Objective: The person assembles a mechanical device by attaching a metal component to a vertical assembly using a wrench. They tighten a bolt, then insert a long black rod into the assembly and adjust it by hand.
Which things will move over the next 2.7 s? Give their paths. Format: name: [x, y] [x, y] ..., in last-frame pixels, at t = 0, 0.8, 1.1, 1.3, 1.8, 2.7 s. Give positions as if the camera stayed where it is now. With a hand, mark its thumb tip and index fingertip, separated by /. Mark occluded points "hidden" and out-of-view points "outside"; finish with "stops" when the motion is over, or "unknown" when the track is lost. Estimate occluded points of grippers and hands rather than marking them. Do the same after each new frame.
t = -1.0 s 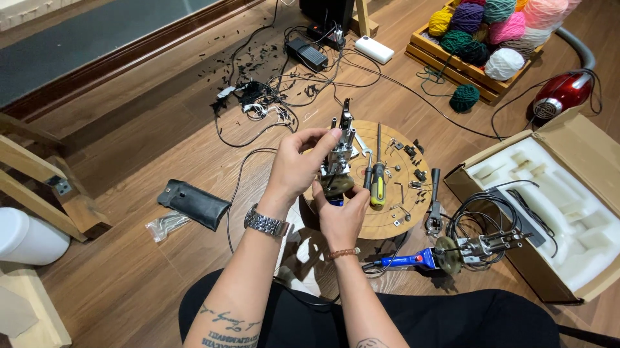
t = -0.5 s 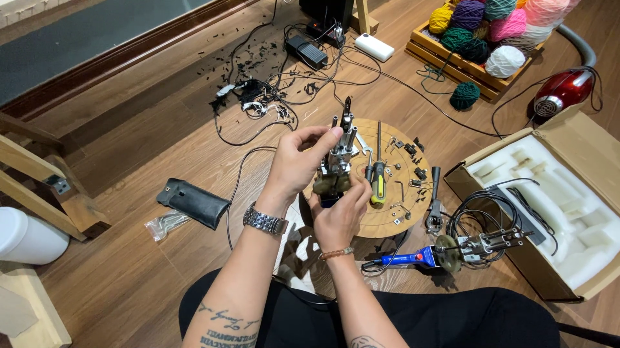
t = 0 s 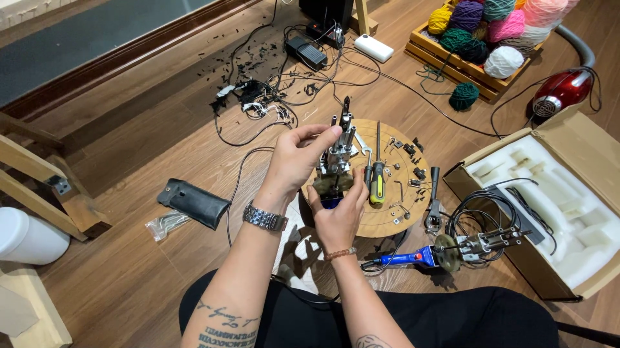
left hand: [343, 129]/[333, 127] [343, 130]/[328, 117] [343, 129]/[328, 108] [345, 130]/[336, 106] [343, 131]/[337, 111] [341, 131]/[342, 116]

